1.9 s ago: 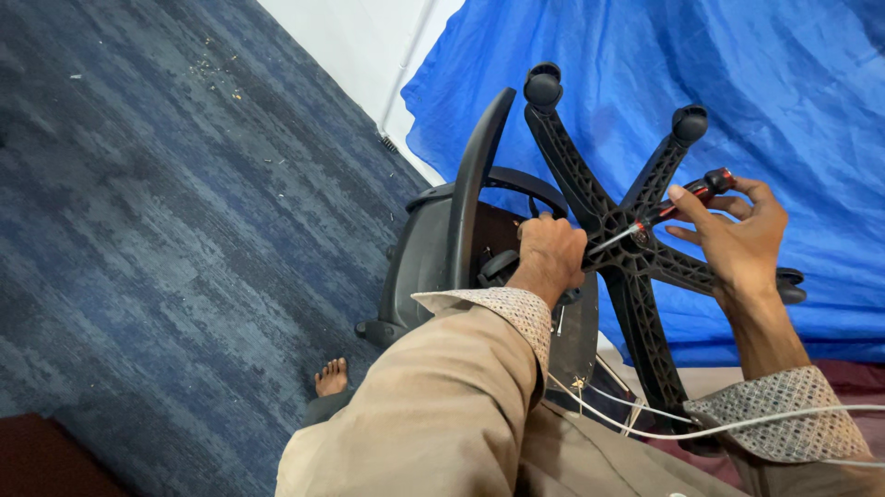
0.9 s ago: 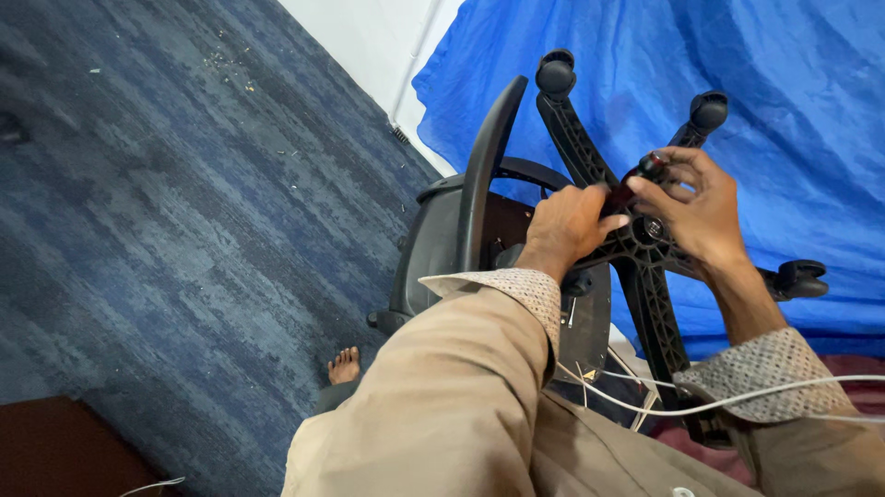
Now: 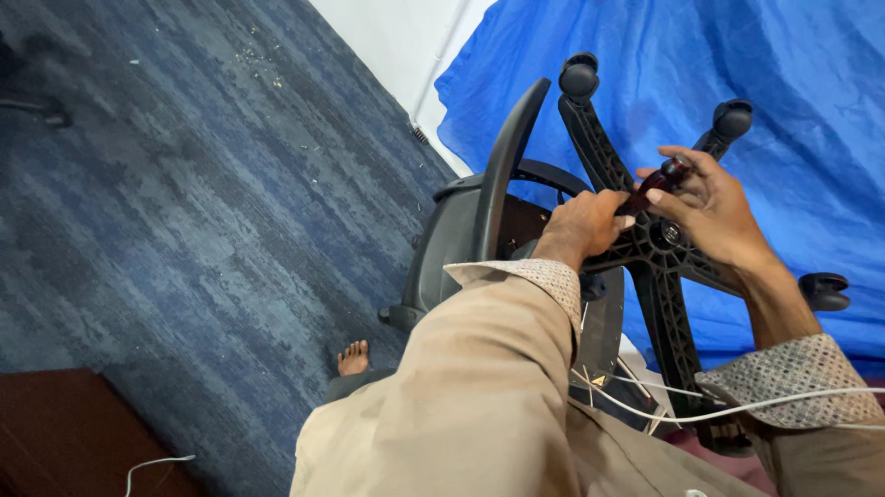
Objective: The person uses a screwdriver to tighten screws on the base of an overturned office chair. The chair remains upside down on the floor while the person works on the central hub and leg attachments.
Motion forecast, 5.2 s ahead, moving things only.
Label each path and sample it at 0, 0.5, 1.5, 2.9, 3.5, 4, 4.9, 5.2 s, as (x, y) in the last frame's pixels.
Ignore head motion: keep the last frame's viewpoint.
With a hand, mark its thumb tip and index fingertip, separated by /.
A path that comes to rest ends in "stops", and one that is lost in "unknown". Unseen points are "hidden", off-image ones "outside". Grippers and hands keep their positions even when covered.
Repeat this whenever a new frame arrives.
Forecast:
left hand: (632, 222)/(625, 201) (634, 215)/(625, 200) (636, 223)/(623, 204) (644, 245)/(626, 208) (650, 230)/(629, 202) stops
right hand: (654, 192)/(662, 156) (661, 183)/(664, 161) (651, 172)/(664, 148) (661, 191)/(674, 169) (655, 187)/(674, 175) (654, 196)/(667, 176) (667, 204)/(672, 184) (657, 202)/(666, 189)

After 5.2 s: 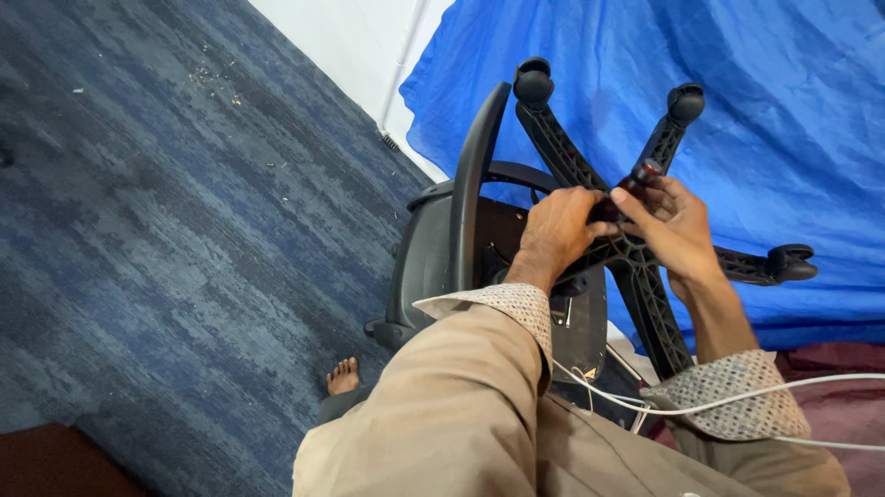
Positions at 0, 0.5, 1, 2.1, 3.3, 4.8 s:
red and black screwdriver: (624, 192) (629, 200) (617, 197) (618, 207) (614, 209) (616, 217)
left hand: (616, 225)/(601, 191) (611, 232)/(596, 204) (611, 234)/(594, 207) (617, 241)/(598, 210) (597, 241)/(592, 205) (598, 244)/(595, 216)
right hand: (621, 195)/(630, 179) (621, 199)/(635, 185) (606, 195)/(620, 184) (611, 204)/(623, 201) (618, 215)/(621, 191) (627, 218)/(632, 190)

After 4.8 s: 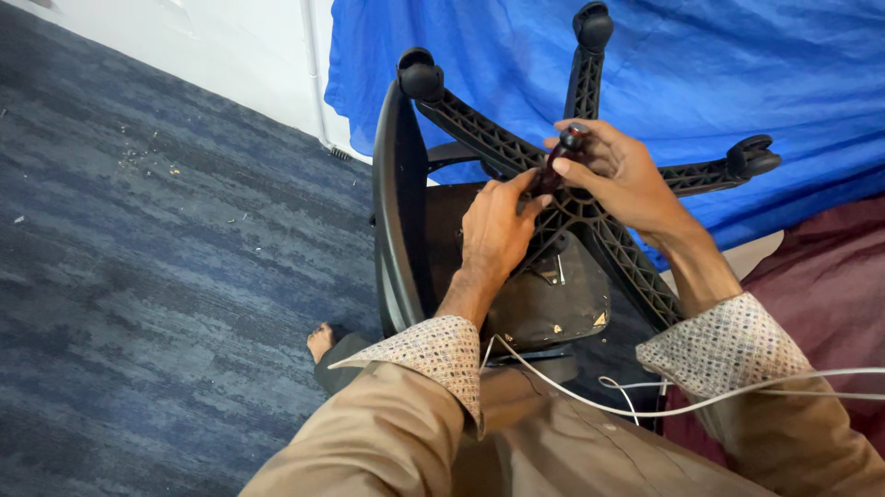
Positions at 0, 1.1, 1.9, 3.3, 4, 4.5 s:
red and black screwdriver: (553, 168) (557, 164) (554, 182) (585, 228) (585, 279) (575, 280)
left hand: (548, 200)/(536, 170) (552, 197)/(540, 172) (551, 205)/(546, 183) (564, 267)/(571, 246) (569, 286)/(584, 279) (565, 279)/(577, 277)
right hand: (563, 168)/(561, 133) (569, 161)/(566, 126) (562, 172)/(581, 144) (577, 233)/(594, 238) (577, 275)/(599, 307) (562, 285)/(577, 285)

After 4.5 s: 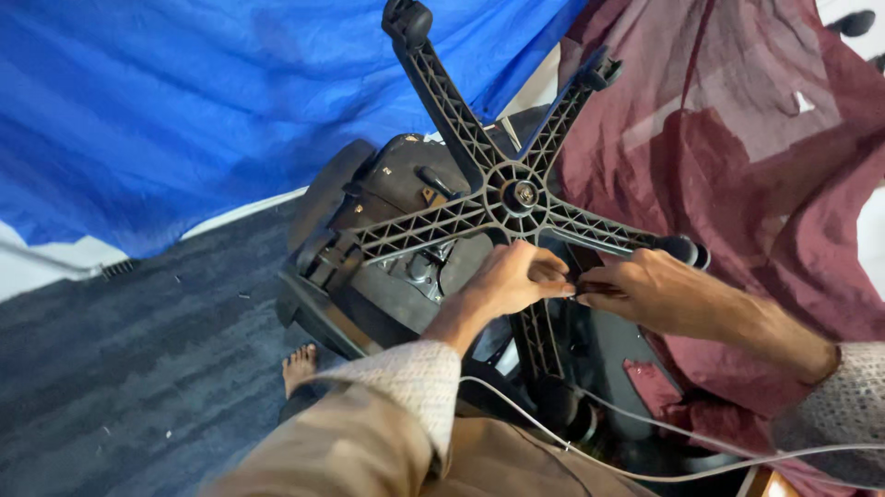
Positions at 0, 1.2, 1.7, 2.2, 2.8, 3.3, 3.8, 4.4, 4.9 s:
left hand: (576, 291)/(565, 270) (587, 291)/(586, 290) (581, 285)/(577, 295) (567, 258)/(563, 265) (563, 257)/(572, 262) (575, 263)/(580, 260) (576, 246)/(577, 261) (570, 266)/(580, 266) (582, 254)/(586, 261)
right hand: (589, 306)/(582, 285) (598, 308)/(615, 325) (584, 312)/(590, 293) (592, 296)/(600, 268) (564, 273)/(580, 295) (582, 287)/(592, 276) (585, 299)/(595, 270) (582, 286)/(597, 313) (593, 300)/(613, 275)

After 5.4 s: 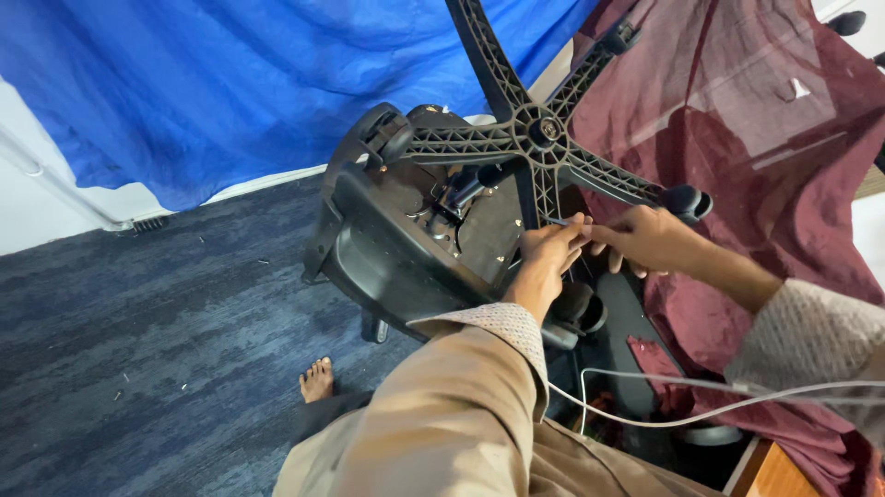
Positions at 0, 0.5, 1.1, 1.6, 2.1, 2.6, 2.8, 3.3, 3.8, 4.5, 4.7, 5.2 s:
red and black screwdriver: (589, 229) (596, 238) (592, 228) (595, 233) (623, 225) (635, 219) (632, 224) (634, 231) (635, 235) (597, 232) (591, 237) (586, 241)
left hand: (582, 219)/(585, 221) (587, 225)/(586, 222) (579, 216)/(586, 215) (592, 213)/(587, 233) (561, 225)/(550, 219) (559, 233)/(545, 217) (558, 235)/(545, 223) (585, 270)/(564, 243) (574, 269)/(562, 243) (560, 253)/(557, 226) (572, 225)/(574, 251) (574, 228)/(570, 235)
right hand: (591, 230)/(604, 254) (602, 231)/(604, 260) (598, 230)/(598, 253) (592, 250)/(605, 235) (637, 233)/(627, 253) (651, 228)/(647, 253) (646, 237)/(643, 249) (643, 242)/(648, 249) (648, 245)/(650, 247) (598, 248)/(600, 225) (601, 249)/(606, 238) (597, 263)/(615, 240)

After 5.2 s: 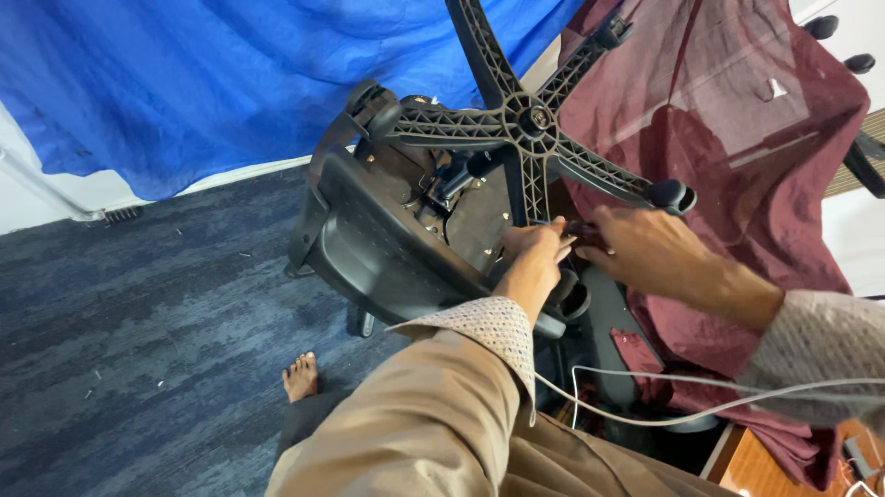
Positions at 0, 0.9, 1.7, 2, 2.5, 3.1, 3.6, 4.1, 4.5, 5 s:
red and black screwdriver: (578, 228) (583, 230) (592, 235) (591, 231) (595, 228) (597, 221) (585, 225) (585, 233) (587, 226) (585, 233)
left hand: (563, 216)/(559, 223) (574, 218)/(575, 224) (582, 223)/(585, 222) (584, 214)/(566, 226) (592, 214)/(577, 225) (589, 211)/(582, 215) (575, 218)/(567, 222) (574, 221)/(571, 226) (570, 218)/(560, 229) (572, 223)/(558, 230)
right hand: (588, 250)/(607, 227) (590, 235)/(585, 255) (596, 226)/(593, 256) (600, 253)/(618, 232) (604, 228)/(621, 225) (603, 214)/(621, 209) (590, 214)/(581, 241) (591, 226)/(580, 256) (594, 249)/(603, 226) (595, 240)/(599, 238)

